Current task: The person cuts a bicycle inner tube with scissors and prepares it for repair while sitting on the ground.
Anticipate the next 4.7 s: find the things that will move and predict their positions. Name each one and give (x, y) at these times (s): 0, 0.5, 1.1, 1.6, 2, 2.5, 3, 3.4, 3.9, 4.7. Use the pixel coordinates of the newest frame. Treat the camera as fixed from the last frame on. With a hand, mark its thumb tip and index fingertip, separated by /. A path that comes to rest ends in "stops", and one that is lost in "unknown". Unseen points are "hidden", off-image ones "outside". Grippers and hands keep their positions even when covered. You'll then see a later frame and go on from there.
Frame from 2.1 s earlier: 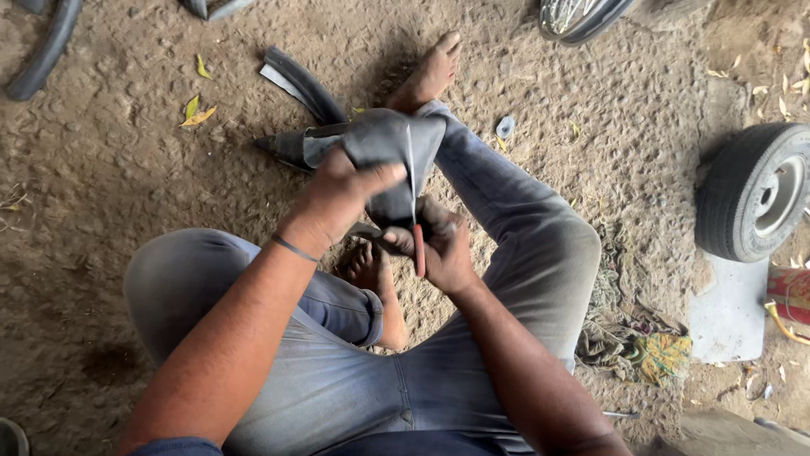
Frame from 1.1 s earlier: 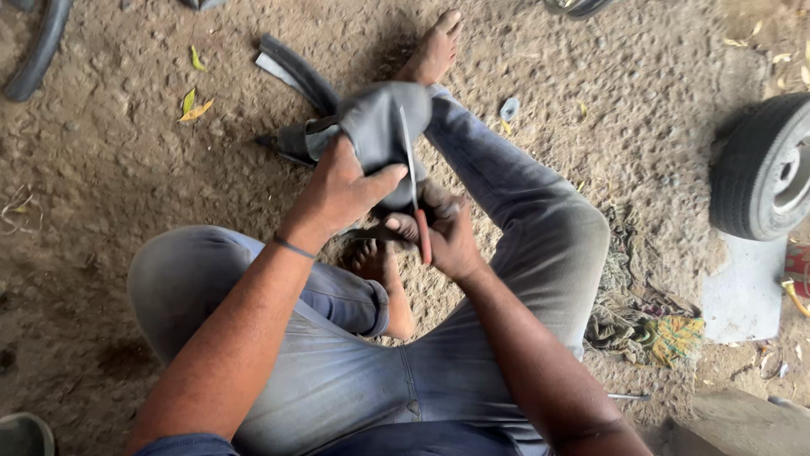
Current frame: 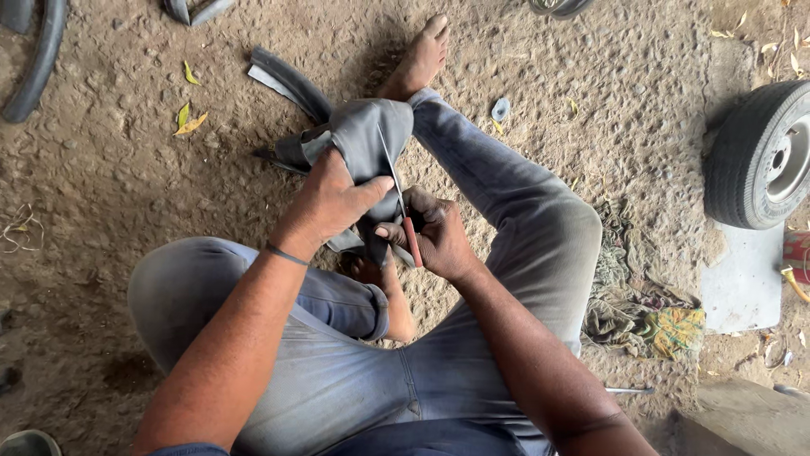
gray-black rubber inner tube: (370, 148) (362, 140) (370, 145) (355, 133) (366, 133) (365, 142) (374, 155) (370, 142) (376, 156) (380, 140)
left hand: (389, 182)/(370, 137) (375, 167)/(371, 127) (384, 178)/(369, 129) (358, 139)/(356, 119) (379, 169)/(363, 115) (378, 181)/(355, 133) (383, 196)/(374, 147) (383, 174)/(374, 134) (387, 186)/(375, 142) (383, 170)/(362, 121)
right hand: (379, 228)/(395, 209) (372, 236)/(383, 208) (376, 226)/(386, 203) (374, 246)/(398, 217) (375, 239)/(396, 215) (373, 237)/(388, 216) (373, 236)/(394, 218) stops

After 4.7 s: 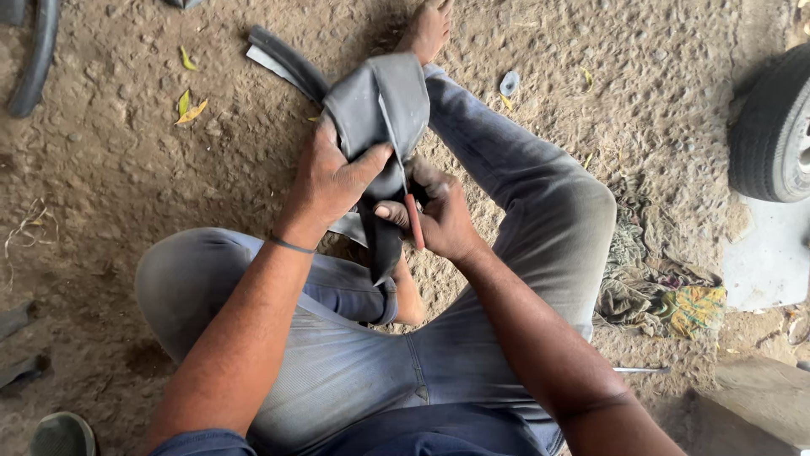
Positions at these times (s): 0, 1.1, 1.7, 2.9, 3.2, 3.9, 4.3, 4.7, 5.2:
gray-black rubber inner tube: (380, 120) (382, 118) (372, 118) (380, 125) (378, 131) (368, 104) (374, 113) (375, 114) (374, 131)
left hand: (384, 152)/(361, 101) (389, 164)/(367, 98) (378, 135)/(376, 101) (395, 160)/(364, 102) (383, 140)/(385, 118) (372, 123)/(357, 92) (389, 148)/(357, 86) (394, 157)/(363, 98) (364, 122)/(366, 99)

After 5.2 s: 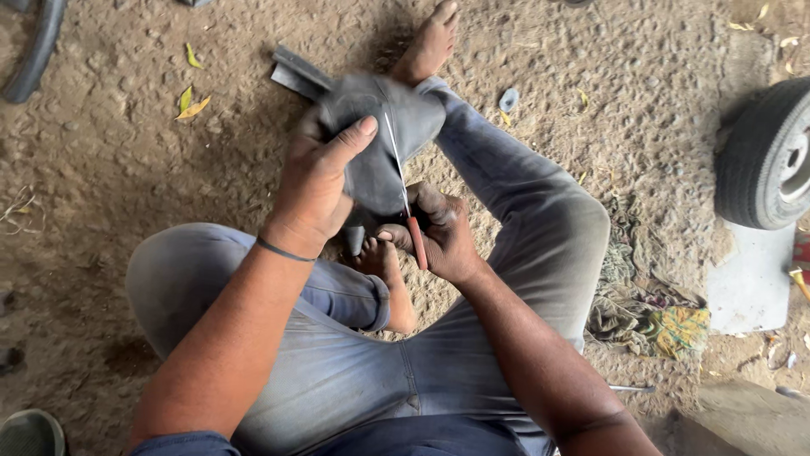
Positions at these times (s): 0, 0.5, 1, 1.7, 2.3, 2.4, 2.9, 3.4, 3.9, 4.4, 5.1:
red-handled scissors: (406, 203) (402, 205) (413, 194) (422, 190) (405, 207) (409, 199) (409, 200) (412, 206) (411, 201) (401, 209) (410, 200)
gray-black rubber inner tube: (380, 139) (365, 114) (377, 117) (385, 121) (374, 118) (381, 117) (378, 121) (383, 128) stops
left hand: (371, 130)/(373, 108) (380, 149)/(359, 90) (390, 163)/(368, 99) (401, 177)/(385, 119) (390, 159)/(372, 105) (392, 161)/(373, 107) (399, 172)/(373, 122) (391, 154)/(385, 119) (395, 168)/(373, 134) (384, 151)/(383, 124) (392, 166)/(375, 116)
right hand: (380, 235)/(394, 207) (377, 234)/(390, 211) (380, 232)/(390, 202) (390, 220)/(397, 195) (376, 235)/(393, 204) (377, 236)/(394, 201) (383, 222)/(392, 197) (381, 235)/(392, 200) (381, 229)/(390, 197) (372, 235)/(390, 208) (382, 225)/(391, 199)

